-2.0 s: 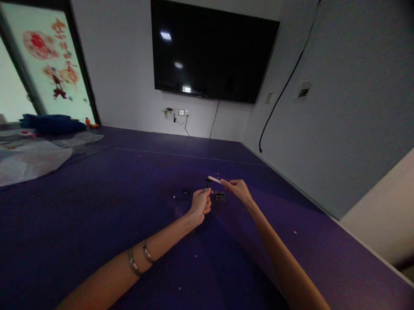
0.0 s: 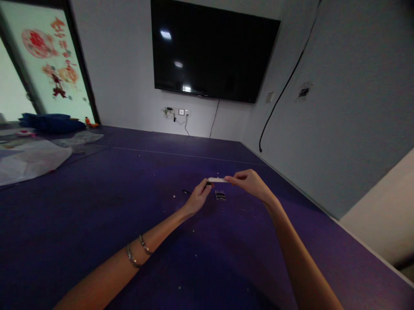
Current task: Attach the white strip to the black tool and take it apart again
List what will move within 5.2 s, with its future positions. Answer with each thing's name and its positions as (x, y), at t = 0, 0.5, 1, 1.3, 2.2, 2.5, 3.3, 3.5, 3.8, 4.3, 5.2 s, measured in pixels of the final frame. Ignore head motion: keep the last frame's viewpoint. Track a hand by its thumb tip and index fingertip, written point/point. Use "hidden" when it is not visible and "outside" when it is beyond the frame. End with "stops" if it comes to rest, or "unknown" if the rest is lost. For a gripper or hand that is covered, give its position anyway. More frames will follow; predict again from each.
white strip-like brush: (221, 180) (225, 178) (225, 176) (220, 179) (225, 176) (227, 175) (215, 208) stops

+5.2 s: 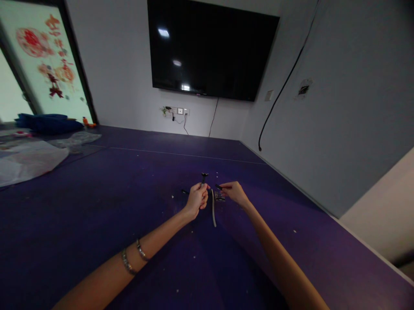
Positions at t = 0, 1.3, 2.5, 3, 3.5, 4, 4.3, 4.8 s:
black and grey razor handle: (203, 184) (211, 189) (211, 189) (211, 188) (204, 182) (207, 193) (208, 200) (208, 200)
dark razor cartridge: (219, 187) (214, 175) (213, 176) (212, 173) (204, 167) (208, 183) (209, 190) (207, 192)
left hand: (209, 183)/(209, 189) (215, 191)/(213, 188) (215, 191)/(213, 189) (215, 188)/(211, 186) (205, 178)/(208, 178) (191, 181)/(194, 177) (181, 189)/(185, 188) (181, 192)/(185, 193)
right hand: (223, 190)/(218, 186) (218, 176)/(218, 171) (218, 178)/(220, 173) (219, 176)/(219, 169) (207, 188)/(205, 192) (207, 194)/(209, 201) (207, 203)/(211, 203) (217, 190)/(219, 193)

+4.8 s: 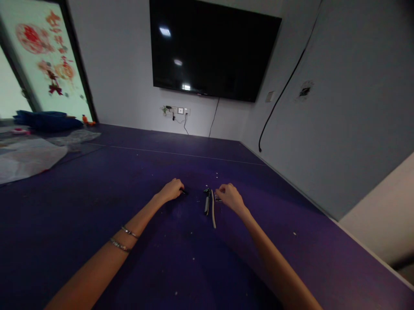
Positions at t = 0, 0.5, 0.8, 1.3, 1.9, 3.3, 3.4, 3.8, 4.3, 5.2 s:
black and grey razor handle: (207, 202) (207, 202) (207, 202) (207, 202) (207, 202) (207, 202) (207, 202) (206, 196) (220, 188) (260, 209)
dark razor cartridge: (184, 191) (186, 190) (203, 190) (210, 191) (222, 195) (220, 195) (220, 194) (220, 194) hidden hidden
dark razor cartridge: (207, 192) (207, 192) hidden hidden hidden hidden hidden (206, 187) (218, 178) (252, 198)
left hand: (181, 192)/(185, 193) (184, 190)/(186, 191) (201, 192)/(203, 192) (206, 195)/(205, 193) (210, 205)/(205, 209) (210, 205)/(204, 209) (210, 205)/(203, 209) (208, 203)/(203, 205) (218, 198)/(211, 200) (211, 205)/(207, 208)
right hand: (217, 190)/(218, 194) (224, 187)/(222, 189) (214, 190)/(211, 190) (218, 192)/(215, 192) (224, 195)/(221, 196) (226, 193)/(222, 192) (227, 191)/(223, 190) (221, 189)/(219, 189) (217, 189)/(217, 188) (258, 206)/(255, 205)

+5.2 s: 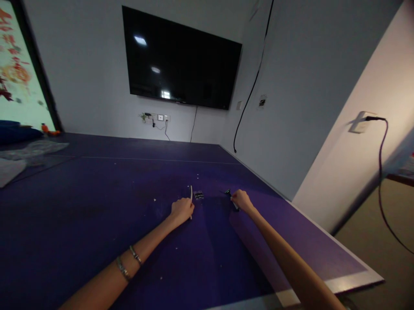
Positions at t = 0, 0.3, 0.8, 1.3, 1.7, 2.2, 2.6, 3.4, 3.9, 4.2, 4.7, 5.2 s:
white strip-like brush: (191, 201) (201, 197) (218, 196) (244, 202) (242, 203) stops
razor cartridge tray: (199, 195) (199, 195) (199, 195) (199, 195) (199, 195) (203, 195) (219, 198) (245, 199) stops
left hand: (192, 204)/(189, 207) (201, 201)/(198, 203) (220, 202)/(215, 203) (201, 197)/(199, 190) (200, 198)/(200, 193) (205, 199)/(205, 189) (220, 205)/(221, 192) (199, 203)/(199, 196) (187, 203)/(188, 197) (164, 201)/(165, 195) (152, 202)/(153, 195) (151, 203)/(153, 197)
right hand: (233, 199)/(231, 199) (214, 192)/(214, 190) (219, 192)/(219, 189) (241, 196)/(241, 198) (240, 199)/(240, 201) (236, 194)/(236, 193) (220, 208)/(216, 195) (248, 205)/(242, 195) (244, 199)/(239, 188) (217, 198)/(214, 192) (209, 207)/(209, 200) (209, 207)/(208, 200)

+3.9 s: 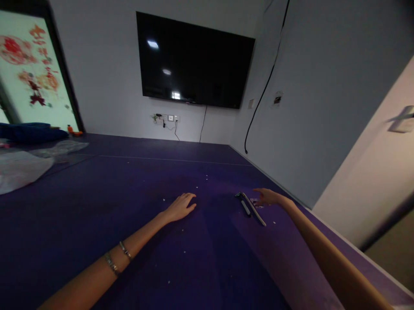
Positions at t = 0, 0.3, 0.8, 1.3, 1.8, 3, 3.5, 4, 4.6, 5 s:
black and grey razor handle: (245, 206) (245, 206) (245, 206) (245, 206) (244, 204) (223, 193) (208, 196) (181, 198) stops
dark razor cartridge: (238, 195) (238, 195) (238, 195) (238, 195) (239, 195) (217, 183) (205, 189) (183, 188) stops
left hand: (196, 205)/(197, 198) (173, 201)/(174, 195) (161, 202)/(163, 195) (161, 202)/(162, 196) (161, 202)/(162, 196) (215, 194)/(213, 200) (212, 195)/(209, 204) (185, 193)/(183, 193) (187, 196)/(180, 199) (185, 201)/(180, 205)
right hand: (256, 203)/(251, 191) (227, 201)/(224, 194) (218, 210)/(218, 202) (219, 210)/(218, 203) (243, 200)/(240, 200) (227, 200)/(226, 204) (213, 208)/(210, 204) (231, 220)/(228, 218) (254, 212)/(252, 211) (255, 211)/(260, 218)

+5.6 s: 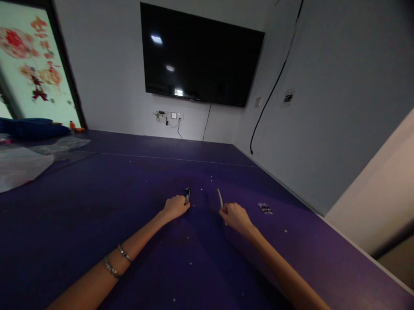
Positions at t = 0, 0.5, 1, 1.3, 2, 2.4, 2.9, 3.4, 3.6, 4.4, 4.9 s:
white strip-like brush: (222, 206) (201, 203) stops
razor cartridge tray: (265, 208) (265, 208) (265, 208) (265, 208) (267, 207) (259, 205) (218, 199) (213, 197) stops
left hand: (190, 203)/(184, 208) (189, 200)/(185, 206) (185, 198)/(183, 205) (186, 199)/(183, 206) (186, 200)/(183, 207) (186, 200)/(183, 206) (187, 201)/(184, 206) (190, 201)/(185, 207) (191, 202)/(185, 208) (190, 200)/(184, 206) (164, 189)/(161, 188)
right hand: (223, 210)/(225, 216) (199, 206)/(203, 207) (235, 203)/(235, 200) (266, 209)/(264, 201) (272, 213)/(261, 200) (264, 210)/(255, 198) (222, 202)/(217, 192) (216, 202)/(211, 190) (216, 202)/(211, 189) (217, 203)/(213, 190) (235, 201)/(230, 196)

